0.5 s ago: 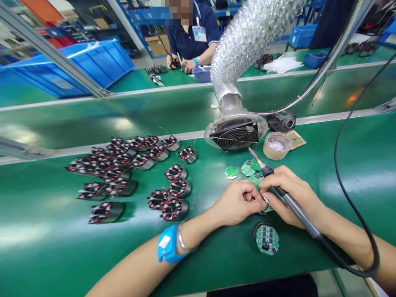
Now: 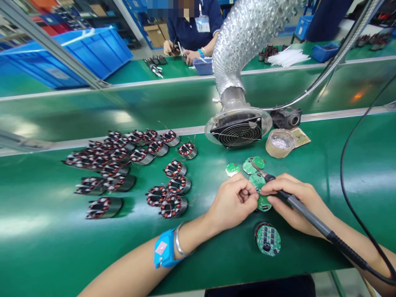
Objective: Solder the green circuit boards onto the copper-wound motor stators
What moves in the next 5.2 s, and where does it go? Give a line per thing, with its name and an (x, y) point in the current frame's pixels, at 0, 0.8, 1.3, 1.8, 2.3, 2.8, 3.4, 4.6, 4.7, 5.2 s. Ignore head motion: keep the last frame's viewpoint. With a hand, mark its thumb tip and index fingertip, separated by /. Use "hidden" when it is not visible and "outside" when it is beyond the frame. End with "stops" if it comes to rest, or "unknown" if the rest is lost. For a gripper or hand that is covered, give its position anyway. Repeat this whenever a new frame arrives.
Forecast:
soldering iron: (293, 202) (318, 215) (324, 213) (321, 183) (291, 195) (291, 202) (290, 204) (291, 204) (287, 205) (283, 211)
round green circuit board: (264, 203) (264, 200) (264, 200) (265, 200) (256, 184) (262, 197) (266, 199) (265, 202) stops
left hand: (255, 196)/(255, 199) (255, 197)/(256, 200) (256, 197)/(257, 200) (255, 198)/(256, 199) (256, 202)/(257, 195) (257, 203)/(255, 195) (259, 204)/(258, 194) (267, 210)/(273, 195) (265, 211)/(272, 193) (260, 212)/(270, 197)
right hand: (272, 196)/(263, 191) (299, 214)/(288, 213) (306, 210)/(295, 211) (301, 175)/(296, 164) (267, 189)/(262, 186) (274, 204)/(264, 195) (276, 204)/(262, 192) (264, 216)/(268, 190) (262, 215)/(267, 188) (261, 216)/(266, 192)

